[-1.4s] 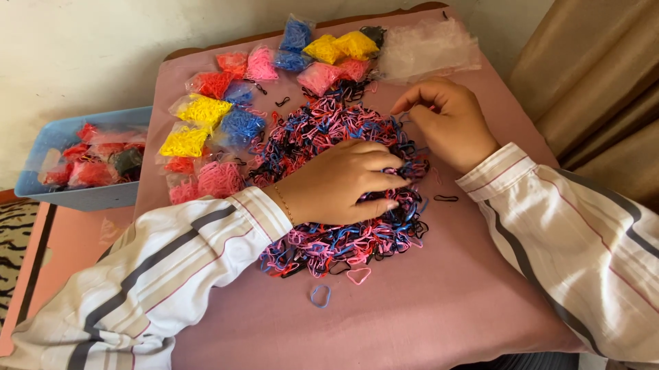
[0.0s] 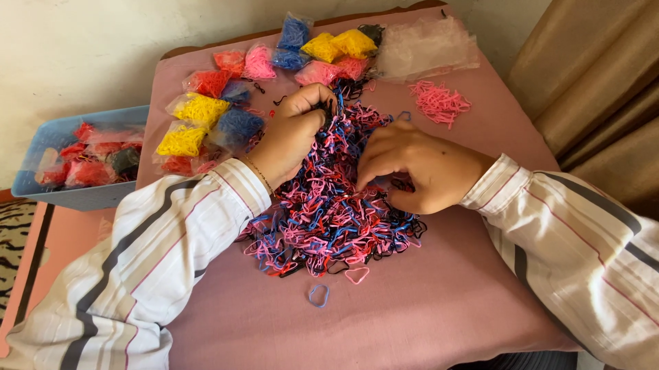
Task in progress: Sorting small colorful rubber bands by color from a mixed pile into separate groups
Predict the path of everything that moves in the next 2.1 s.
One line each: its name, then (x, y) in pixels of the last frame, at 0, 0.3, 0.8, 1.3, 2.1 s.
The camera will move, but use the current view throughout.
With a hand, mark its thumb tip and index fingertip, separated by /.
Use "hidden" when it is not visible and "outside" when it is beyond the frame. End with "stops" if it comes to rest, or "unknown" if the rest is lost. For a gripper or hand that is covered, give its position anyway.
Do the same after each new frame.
tangled clump of mixed-color rubber bands: (348, 185) (355, 195) (363, 195) (360, 187) (342, 168)
left hand: (323, 123)/(339, 112) (324, 123)/(341, 114) (326, 122)/(344, 113) (326, 121)/(343, 112) (339, 135)/(353, 138)
right hand: (386, 196)/(353, 192) (389, 209)/(347, 200) (380, 197)/(359, 206) (371, 184)/(357, 184) (368, 173)/(355, 162)

